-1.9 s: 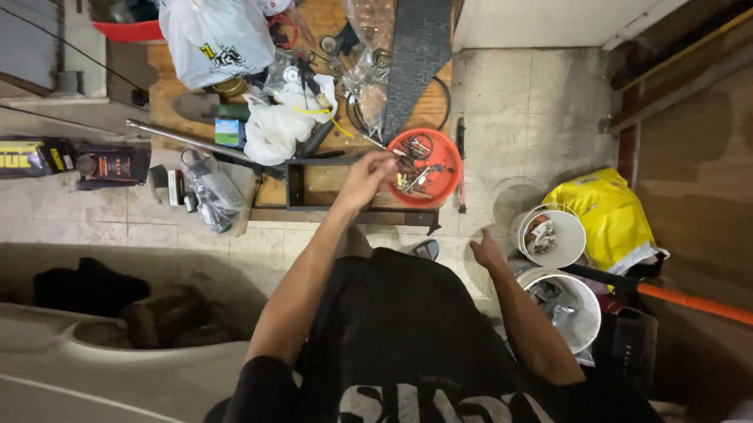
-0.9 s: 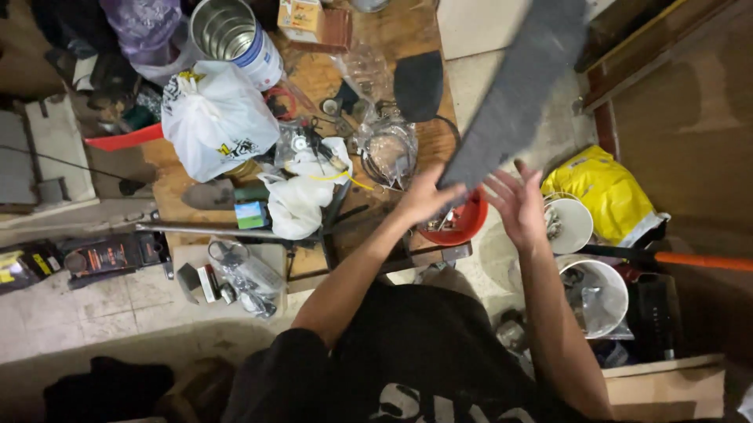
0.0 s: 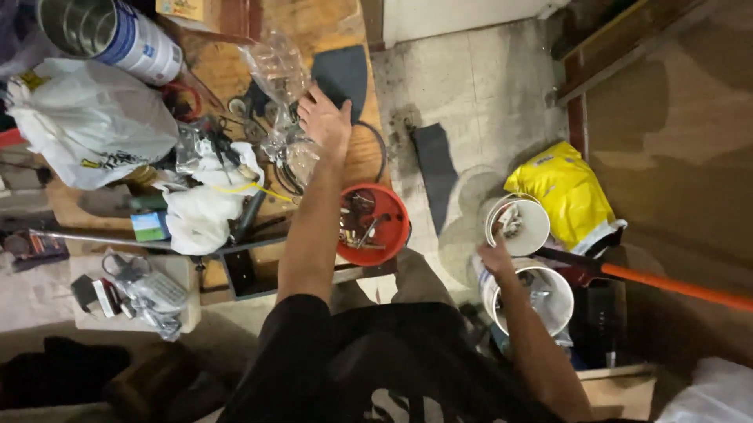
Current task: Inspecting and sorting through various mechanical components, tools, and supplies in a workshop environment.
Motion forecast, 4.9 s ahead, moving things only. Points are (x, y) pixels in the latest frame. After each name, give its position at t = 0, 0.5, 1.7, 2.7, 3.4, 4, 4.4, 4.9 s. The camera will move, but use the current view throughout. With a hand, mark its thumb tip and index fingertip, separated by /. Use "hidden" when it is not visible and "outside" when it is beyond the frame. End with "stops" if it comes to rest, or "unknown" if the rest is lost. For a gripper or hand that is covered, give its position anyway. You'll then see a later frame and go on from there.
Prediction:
small dark rubber sheet: (341, 76) (364, 83) hidden hidden hidden hidden hidden hidden
clear plastic bag with cable: (282, 100) (282, 100) (294, 114) (299, 121) stops
metal mount bracket with washer: (239, 106) (239, 106) (239, 106) hidden (300, 125) (387, 209) (390, 233) (396, 266)
left hand: (348, 103)/(312, 84) (355, 87)/(348, 87) (322, 135)/(320, 132) (264, 119)/(240, 101) (316, 142)/(295, 108) (377, 238)/(373, 219) (375, 243)/(364, 223) (370, 265)/(387, 267)
right hand: (478, 245)/(489, 225) (473, 231)/(475, 217) (453, 233)/(463, 225) (417, 199)/(416, 191) (409, 195)/(405, 184) (413, 212)/(383, 172) (375, 272)/(419, 198) (369, 328)/(420, 245)

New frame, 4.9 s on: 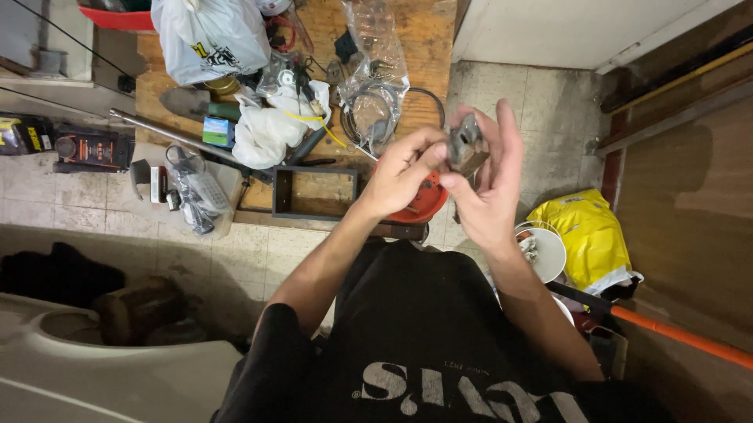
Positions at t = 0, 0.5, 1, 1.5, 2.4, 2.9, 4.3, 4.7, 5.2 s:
metal mount bracket with washer: (466, 143) (487, 138) (490, 140) (442, 147) (382, 154) (375, 144) (362, 136) (386, 143) (397, 137)
rusty metal mount bracket: (335, 72) (335, 72) (335, 72) (335, 72) (335, 72) (346, 60) (356, 105) (387, 112) (399, 107)
left hand: (441, 143)/(453, 152) (463, 160)/(471, 145) (471, 169)/(474, 142) (446, 181)/(439, 153) (342, 80)/(344, 79) (340, 89)/(343, 89) (383, 119)/(397, 103) (384, 96)/(413, 86) (392, 145)/(406, 86)
right hand: (436, 177)/(504, 104) (526, 150)/(497, 104) (531, 147)/(498, 105) (470, 133)/(447, 130) (395, 155)/(399, 147) (388, 130)/(389, 130) (426, 106)/(383, 99) (443, 110)/(409, 98) (457, 111)/(425, 90)

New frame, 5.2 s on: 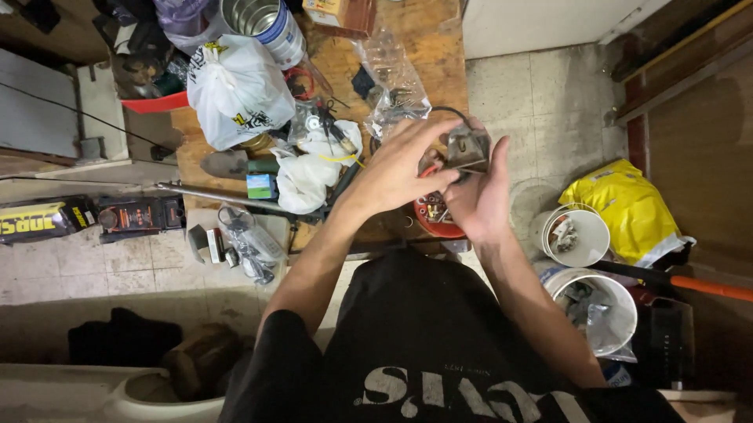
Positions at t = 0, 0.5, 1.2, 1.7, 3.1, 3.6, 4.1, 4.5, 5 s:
metal mount bracket with washer: (461, 172) (477, 156) (464, 185) (478, 197) (429, 165) (452, 163) (463, 170) (430, 181) (293, 245)
rusty metal mount bracket: (467, 148) (454, 157) (479, 160) (485, 169) (433, 146) (456, 149) (471, 158) (426, 167) (258, 253)
left hand: (456, 179)/(460, 122) (456, 188)/(459, 129) (367, 108)/(370, 103) (357, 110)/(356, 106) (428, 168)/(425, 143) (459, 175)/(452, 133) (489, 185)/(457, 133) (398, 191)/(396, 169) (286, 262)/(264, 244)
right hand: (512, 135)/(470, 118) (494, 141)/(472, 115) (519, 143)/(471, 137) (523, 157)/(491, 151) (469, 133)/(437, 126) (494, 138)/(460, 120) (478, 143)/(470, 128) (475, 136)/(436, 141) (291, 221)/(287, 207)

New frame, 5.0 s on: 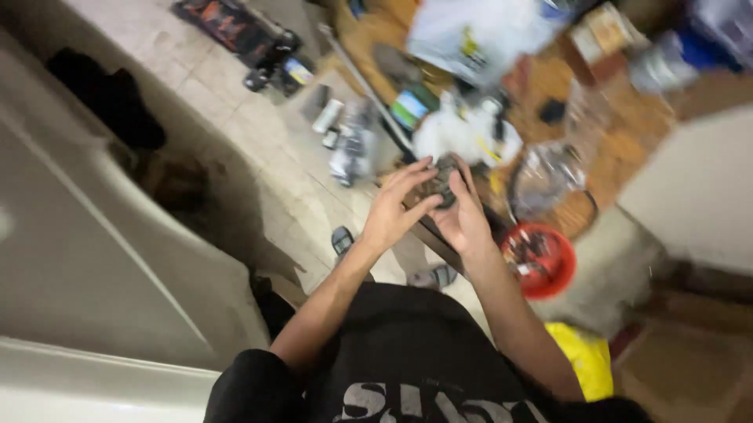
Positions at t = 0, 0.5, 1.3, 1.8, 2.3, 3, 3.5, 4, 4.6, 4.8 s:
metal mount bracket with washer: (442, 190) (252, 122) outside outside outside outside outside outside outside outside
rusty metal mount bracket: (445, 175) (269, 113) outside outside outside outside outside outside outside outside
left hand: (440, 200)/(437, 170) (198, 115)/(199, 96) outside outside outside outside outside outside outside outside
right hand: (452, 171)/(452, 156) (244, 95)/(245, 85) outside outside outside outside outside outside outside outside

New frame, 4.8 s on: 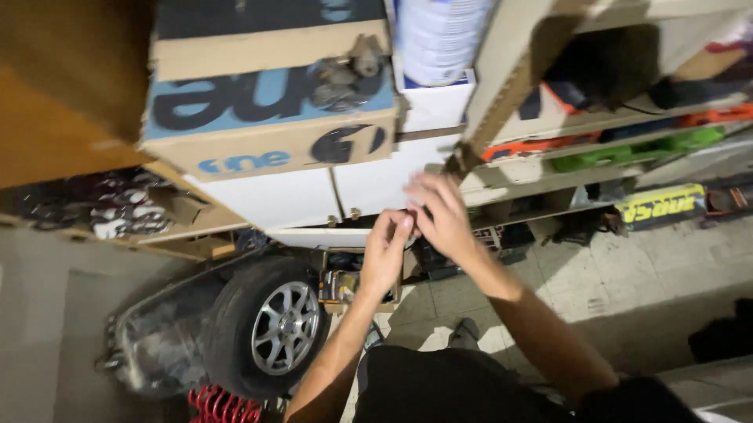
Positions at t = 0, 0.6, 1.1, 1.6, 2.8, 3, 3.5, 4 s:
left hand: (407, 218)/(413, 224) (732, 284)/(692, 275) outside outside outside outside outside outside
right hand: (406, 201)/(402, 189) (686, 276)/(688, 261) outside outside outside outside outside outside

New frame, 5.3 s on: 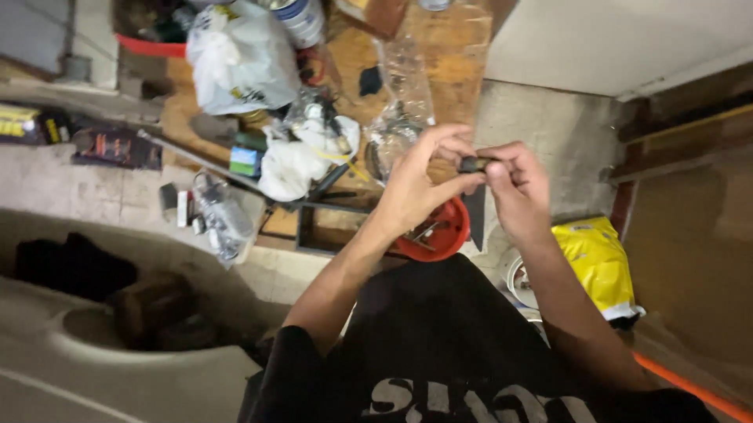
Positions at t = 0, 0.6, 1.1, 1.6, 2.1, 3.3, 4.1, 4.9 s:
brass fitting with black rubber end: (475, 165) (459, 211) (503, 243) (501, 238) (518, 248) (530, 254) (521, 251) (525, 264)
left hand: (481, 182)/(468, 123) (455, 232)/(446, 195) (504, 270)/(497, 239) (486, 263)/(497, 232) (508, 269)/(511, 252) (522, 284)/(498, 271) (501, 264)/(505, 240) (519, 311)/(516, 249)
right hand: (494, 162)/(486, 151) (469, 216)/(483, 197) (510, 243)/(502, 218) (502, 246)/(521, 202) (539, 238)/(506, 246) (574, 239)/(522, 250) (561, 264)/(506, 245) (563, 271)/(511, 246)

